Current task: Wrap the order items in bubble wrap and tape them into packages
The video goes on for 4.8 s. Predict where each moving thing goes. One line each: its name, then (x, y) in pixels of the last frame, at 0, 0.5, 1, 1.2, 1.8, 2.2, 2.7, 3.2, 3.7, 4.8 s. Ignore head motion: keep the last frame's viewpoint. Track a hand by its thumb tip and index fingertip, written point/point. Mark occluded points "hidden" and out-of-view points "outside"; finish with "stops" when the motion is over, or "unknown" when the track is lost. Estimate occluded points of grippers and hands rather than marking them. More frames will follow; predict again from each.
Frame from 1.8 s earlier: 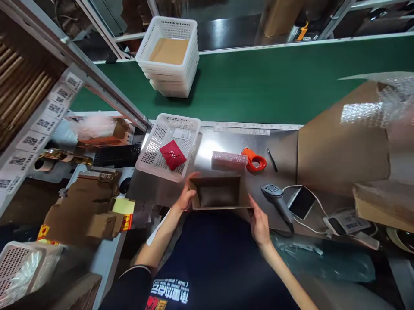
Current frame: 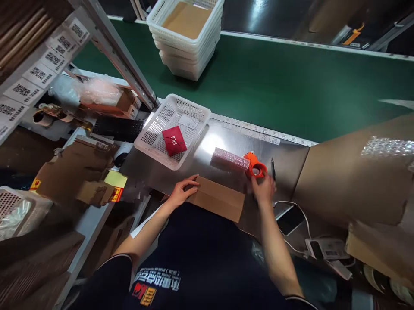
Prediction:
small brown cardboard box: (217, 199) (216, 198) (215, 199) (214, 197) (211, 195) (216, 199) (219, 203) (213, 196) (215, 199) (196, 186)
orange tape dispenser: (256, 167) (274, 165) (219, 199) (220, 200) (218, 198) (215, 198) (212, 197) (212, 199) hidden (228, 202)
left hand: (198, 188)/(198, 186) (199, 188)/(200, 175) (200, 186)/(201, 175) (199, 183)/(199, 174) (191, 181)/(190, 188) (189, 180)/(188, 185) (187, 190)/(197, 182) (199, 202)/(204, 183) (198, 199)/(201, 182) (210, 209)/(214, 206)
right hand: (251, 173)/(258, 171) (261, 172)/(262, 175) (215, 211)/(224, 209) (217, 215)/(227, 212) (214, 210)/(224, 210) (209, 205)/(221, 208) stops

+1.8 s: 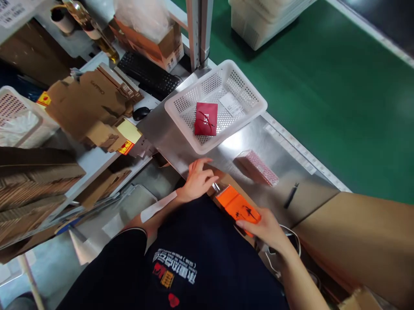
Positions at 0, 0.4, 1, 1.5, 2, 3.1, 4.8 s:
small brown cardboard box: (232, 200) (230, 202) (234, 209) (231, 200) (232, 204) (218, 183) (229, 191)
orange tape dispenser: (239, 207) (234, 205) (235, 204) (237, 209) hidden (240, 210) (285, 199)
bubble-wrapped red carton: (257, 168) (257, 168) (257, 168) (257, 168) (257, 168) (257, 168) (222, 187)
left hand: (216, 177)/(211, 182) (209, 171)/(206, 176) (207, 183)/(217, 177) (215, 200)/(226, 183) (217, 198)/(223, 181) (221, 209)/(225, 207) (206, 184)/(220, 169)
right hand: (236, 222)/(242, 222) (231, 214)/(239, 219) stops

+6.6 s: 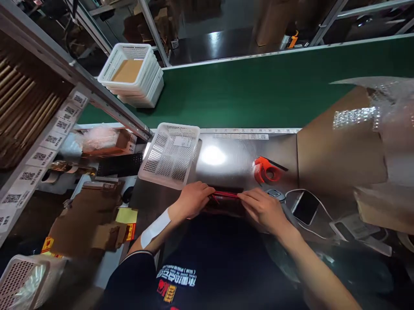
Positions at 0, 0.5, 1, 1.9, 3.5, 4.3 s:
left hand: (207, 197)/(213, 194) (211, 195)/(214, 191) (210, 197)/(212, 197) (207, 195)/(212, 196) (213, 196)/(213, 198) (209, 196)/(205, 180)
right hand: (241, 198)/(234, 196) (234, 197)/(231, 198) (232, 199)/(228, 199) (239, 200)/(232, 197) (233, 199)/(227, 194) (231, 199)/(232, 188)

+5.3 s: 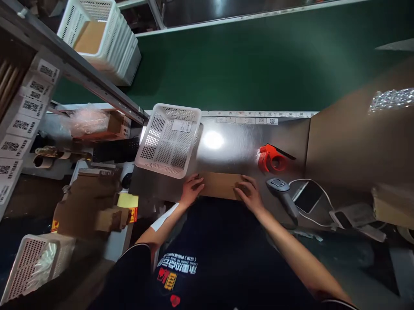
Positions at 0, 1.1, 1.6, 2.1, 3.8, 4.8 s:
small brown cardboard box: (220, 186) (244, 191) (242, 186) (241, 183) hidden (236, 189)
orange tape dispenser: (272, 159) (267, 153) (243, 186) (245, 189) (242, 185) (270, 217)
left hand: (203, 184)/(203, 180) (220, 174)/(223, 169) (229, 170)/(230, 164) (230, 169)/(226, 177) unknown
right hand: (238, 189)/(238, 185) (263, 162)/(260, 165) (240, 194)/(248, 199) (243, 197)/(248, 201) (237, 186)/(246, 193) (272, 224)/(279, 229)

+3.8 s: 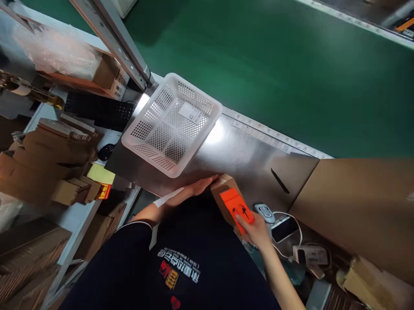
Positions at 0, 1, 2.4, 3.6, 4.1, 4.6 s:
small brown cardboard box: hidden (226, 202) hidden (228, 178) stops
orange tape dispenser: (237, 208) (245, 238) (250, 209) (263, 173) stops
white shipping label: (191, 112) (191, 112) (191, 112) (191, 112) (226, 148) (244, 209)
right hand: (234, 212)/(239, 219) (249, 250)/(252, 255) (253, 227)/(255, 227) unknown

